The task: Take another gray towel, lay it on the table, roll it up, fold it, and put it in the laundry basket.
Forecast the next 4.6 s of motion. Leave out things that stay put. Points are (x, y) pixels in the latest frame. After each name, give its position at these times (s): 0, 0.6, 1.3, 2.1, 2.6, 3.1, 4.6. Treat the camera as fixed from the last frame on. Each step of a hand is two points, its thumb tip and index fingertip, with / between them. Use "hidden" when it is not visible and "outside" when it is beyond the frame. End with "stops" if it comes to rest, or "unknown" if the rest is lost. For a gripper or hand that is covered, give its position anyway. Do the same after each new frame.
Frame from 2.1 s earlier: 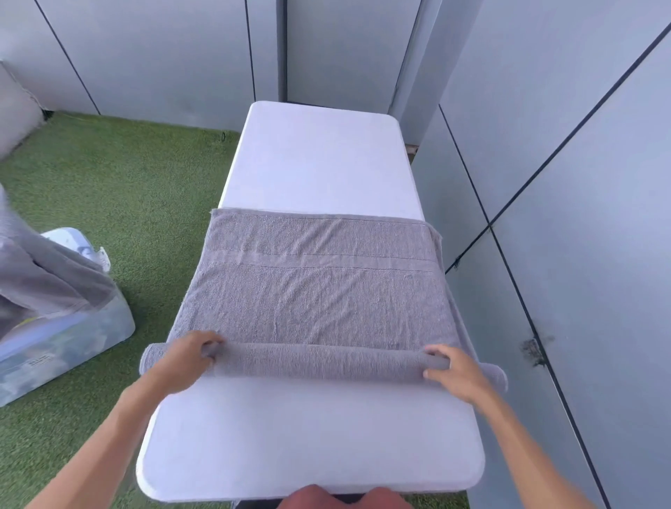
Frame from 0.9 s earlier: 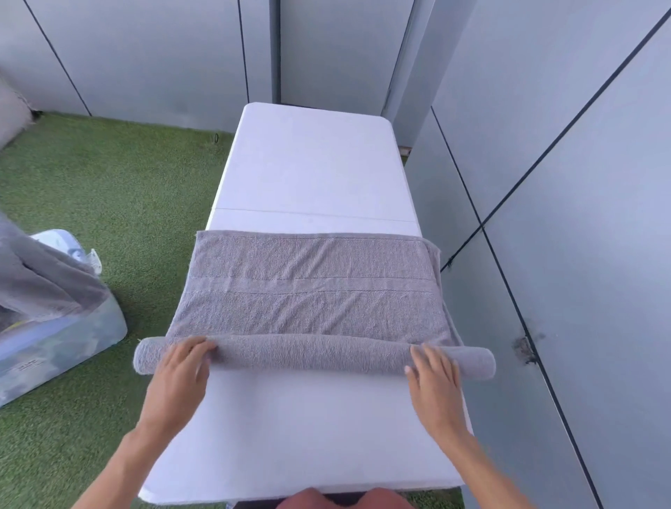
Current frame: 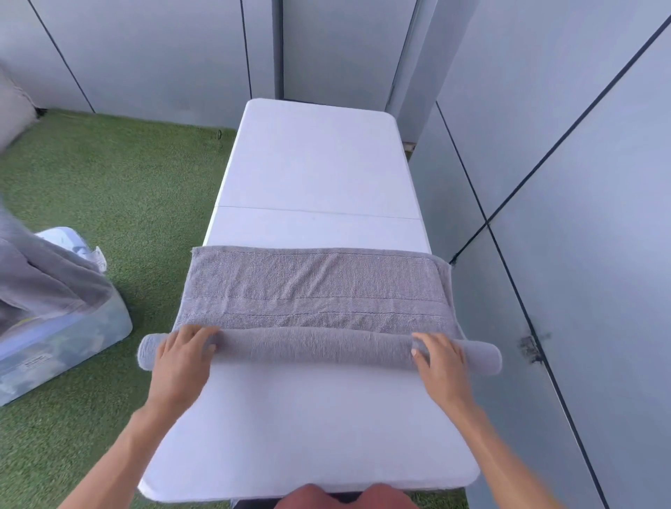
gray towel: (318, 318) (317, 336) (319, 325) (317, 339) (318, 347) (318, 346) (327, 328)
left hand: (211, 350)/(215, 333) (216, 381)/(220, 354) (214, 377)/(225, 343) (230, 390)/(230, 349) (223, 347)/(233, 329) (218, 373)/(230, 340) (322, 343)/(303, 363)
right hand: (415, 352)/(415, 336) (413, 383)/(410, 356) (408, 358)/(406, 328) (404, 382)/(410, 342) (413, 364)/(408, 339) (410, 377)/(411, 349) (341, 339)/(354, 325)

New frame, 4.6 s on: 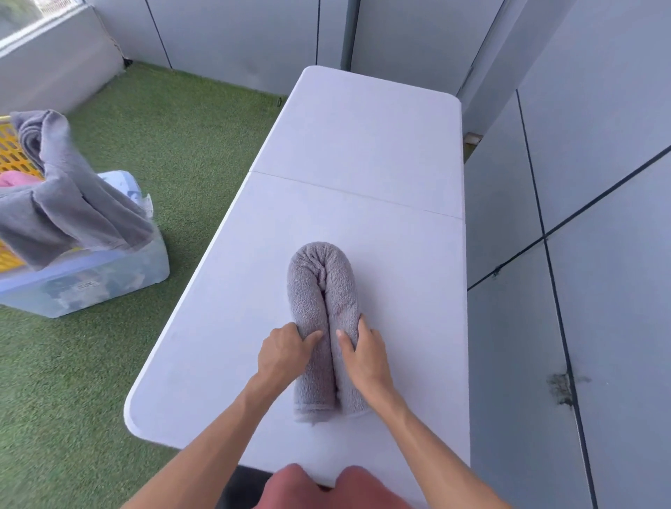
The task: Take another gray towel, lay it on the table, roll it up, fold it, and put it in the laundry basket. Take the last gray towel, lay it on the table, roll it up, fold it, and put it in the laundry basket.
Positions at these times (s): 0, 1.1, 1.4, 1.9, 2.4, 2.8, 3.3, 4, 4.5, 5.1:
gray towel: (325, 315) outside outside outside outside outside outside stops
gray towel: (71, 199) (71, 199) (71, 199) (71, 199) (71, 199) (71, 199) (71, 199) (74, 184) outside (21, 53)
left hand: (319, 329)/(296, 344) (15, 300)/(11, 305) outside outside outside outside outside (21, 119)/(25, 124) outside (21, 25)/(16, 33)
right hand: (340, 329)/(359, 318) (6, 313)/(82, 268) outside outside outside outside (8, 127)/(13, 118) (31, 111)/(37, 113) outside outside

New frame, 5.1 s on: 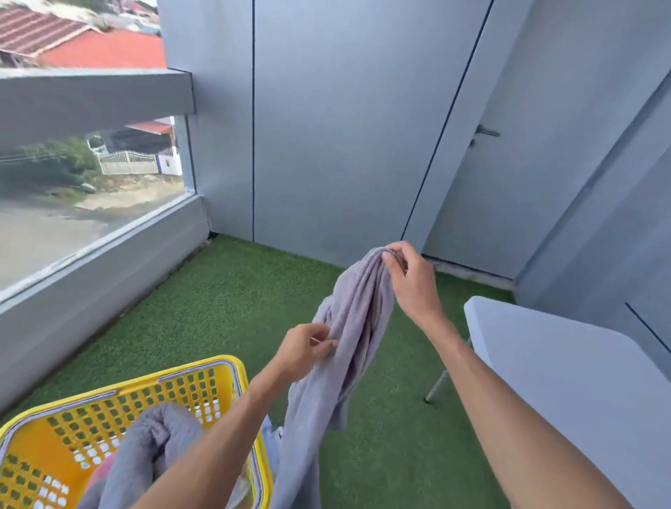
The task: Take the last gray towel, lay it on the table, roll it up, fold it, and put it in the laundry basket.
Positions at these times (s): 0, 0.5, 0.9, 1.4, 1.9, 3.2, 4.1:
gray towel: (327, 373) (414, 322) (449, 285) (458, 256) (446, 225) (449, 221) (444, 226)
left hand: (335, 343)/(324, 349) (440, 231)/(440, 237) (464, 220)/(461, 223) (469, 195)/(467, 203) (470, 178)/(461, 186) (477, 178)/(467, 184) (469, 188)/(461, 191)
right hand: (386, 253)/(383, 258) (442, 245)/(438, 228) (484, 207)/(479, 207) (483, 213)/(476, 206) (477, 174)/(475, 178) (475, 184)/(473, 188) (471, 193)/(468, 195)

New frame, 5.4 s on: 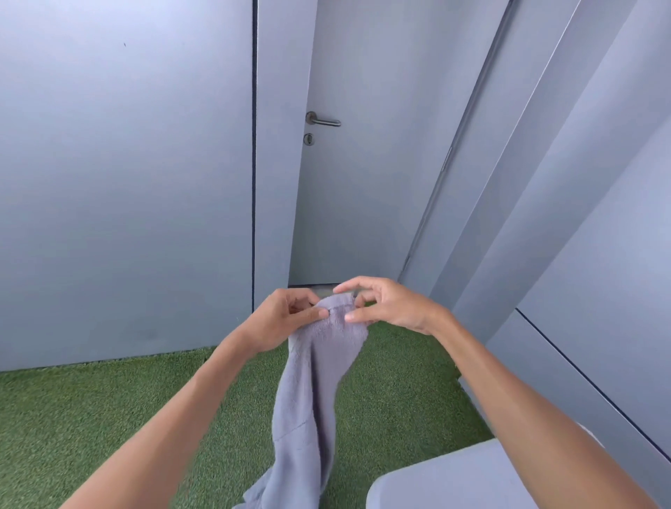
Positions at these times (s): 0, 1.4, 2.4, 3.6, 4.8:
gray towel: (306, 409) (287, 450) (389, 448) (421, 467) outside
left hand: (331, 310)/(325, 317) (319, 366)/(301, 377) (382, 408)/(379, 412) (390, 508)/outside outside
right hand: (346, 317)/(335, 295) (346, 379)/(329, 340) (481, 386)/(474, 377) (615, 449)/(607, 448) outside

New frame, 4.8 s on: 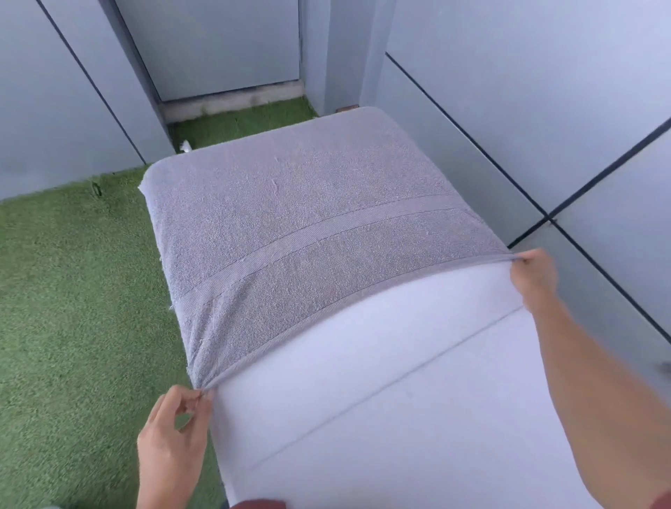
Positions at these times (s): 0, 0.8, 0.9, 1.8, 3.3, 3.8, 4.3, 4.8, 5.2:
gray towel: (309, 220) (427, 412) (442, 440) outside outside outside outside outside outside
left hand: (214, 397)/(204, 412) outside outside outside outside outside outside outside outside
right hand: (518, 265)/(512, 260) outside/(670, 444) outside outside outside outside outside outside outside

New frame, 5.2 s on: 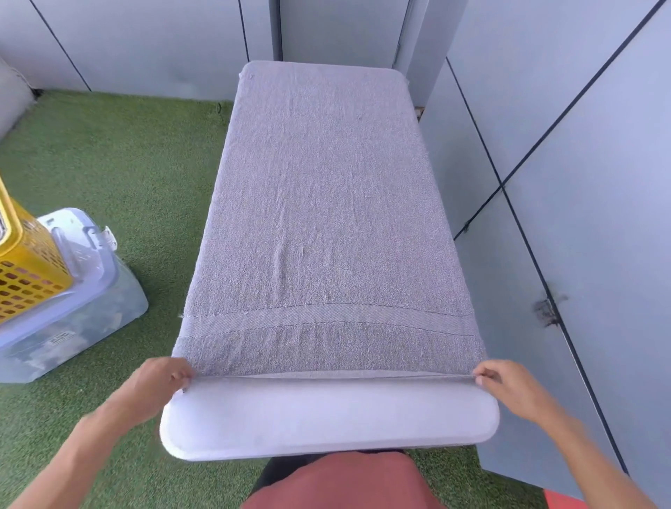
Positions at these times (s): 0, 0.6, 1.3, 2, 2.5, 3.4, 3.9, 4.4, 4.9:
left hand: (180, 380)/(191, 384) (176, 421)/(192, 385) (193, 380)/(197, 371) (178, 392)/(188, 367) (188, 364)/(181, 349) (184, 359)/(194, 350) (191, 381)/(198, 351) (186, 355)/(199, 346) (195, 377)/(203, 346)
right hand: (479, 382)/(475, 383) (475, 391)/(471, 374) (484, 380)/(480, 378) (477, 377)/(471, 363) (477, 368)/(476, 360) (485, 369)/(473, 360) (467, 369)/(467, 349) (475, 362)/(471, 349) (466, 372)/(466, 344)

